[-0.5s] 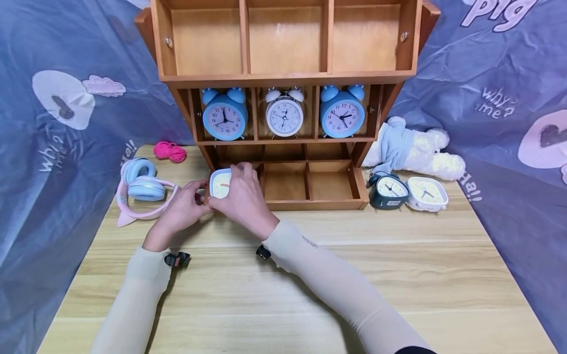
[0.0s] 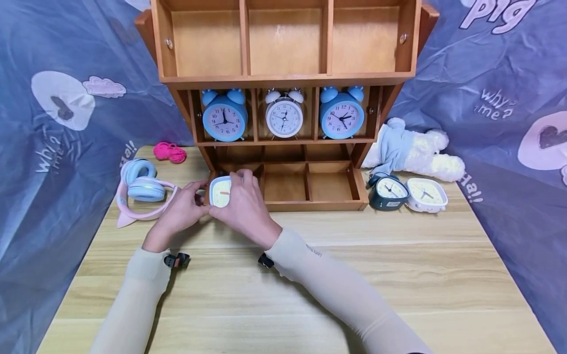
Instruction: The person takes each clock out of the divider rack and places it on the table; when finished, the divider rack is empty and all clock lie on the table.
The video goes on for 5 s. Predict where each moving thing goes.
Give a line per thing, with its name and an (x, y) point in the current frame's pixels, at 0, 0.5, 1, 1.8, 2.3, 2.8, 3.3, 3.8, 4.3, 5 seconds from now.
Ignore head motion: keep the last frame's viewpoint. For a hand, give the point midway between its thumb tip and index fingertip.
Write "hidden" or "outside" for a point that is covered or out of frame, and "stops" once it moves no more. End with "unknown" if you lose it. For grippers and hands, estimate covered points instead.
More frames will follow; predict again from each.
light blue square alarm clock: (224, 193) (222, 203) (223, 210) (226, 225) (230, 227) (230, 230) stops
right hand: (222, 191) (221, 202) (221, 210) (225, 224) (229, 226) (229, 231) (228, 233) (227, 232) (228, 229) (226, 224)

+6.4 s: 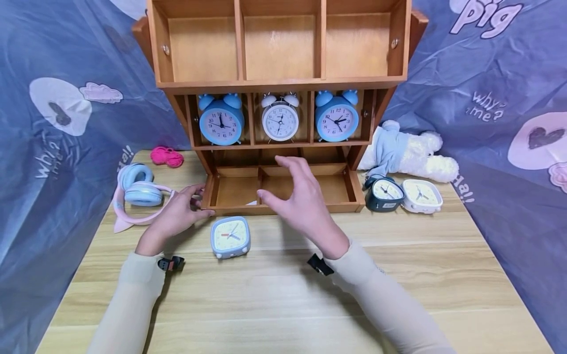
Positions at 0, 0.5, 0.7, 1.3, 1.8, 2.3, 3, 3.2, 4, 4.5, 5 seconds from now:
right hand: (273, 174) (315, 142) (332, 130) (346, 118) (345, 118) (344, 118) (346, 117) (347, 116) (346, 115) (346, 117) (341, 125)

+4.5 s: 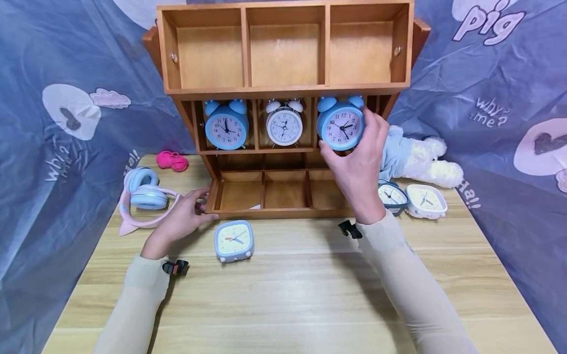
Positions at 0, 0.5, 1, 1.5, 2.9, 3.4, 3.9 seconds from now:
blue twin-bell alarm clock: (341, 127) (336, 133) (327, 146) (315, 164) (288, 202) (282, 220) (280, 236)
right hand: (349, 122) (344, 129) (334, 144) (323, 164) (294, 204) (286, 223) (283, 237)

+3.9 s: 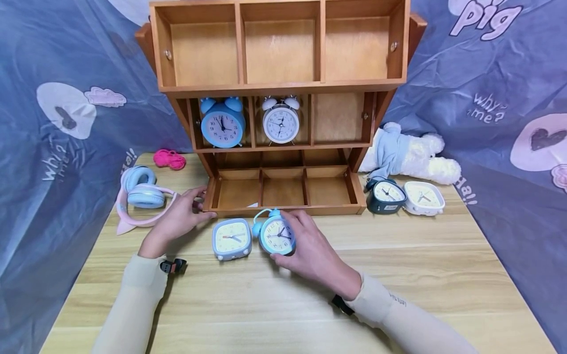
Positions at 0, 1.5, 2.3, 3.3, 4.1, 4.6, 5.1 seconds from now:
right hand: (281, 235) (282, 241) (280, 235) (281, 177) (295, 123) (289, 122) (284, 123)

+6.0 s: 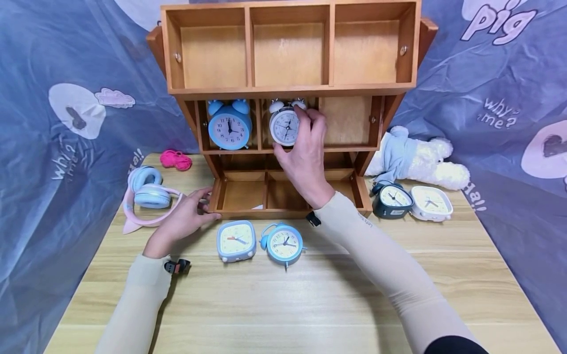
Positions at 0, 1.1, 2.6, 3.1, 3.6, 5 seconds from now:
white twin-bell alarm clock: (287, 126) (288, 126) (290, 142) (297, 158) (300, 181) (322, 217)
right hand: (291, 123) (292, 122) (292, 140) (299, 159) (303, 183) (327, 219)

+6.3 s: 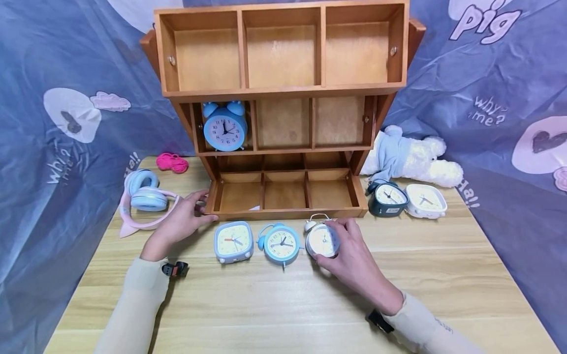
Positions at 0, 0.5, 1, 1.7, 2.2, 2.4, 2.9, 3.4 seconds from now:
right hand: (327, 242) (326, 241) (326, 241) (327, 239) (327, 238) (328, 238) (324, 230) (308, 212)

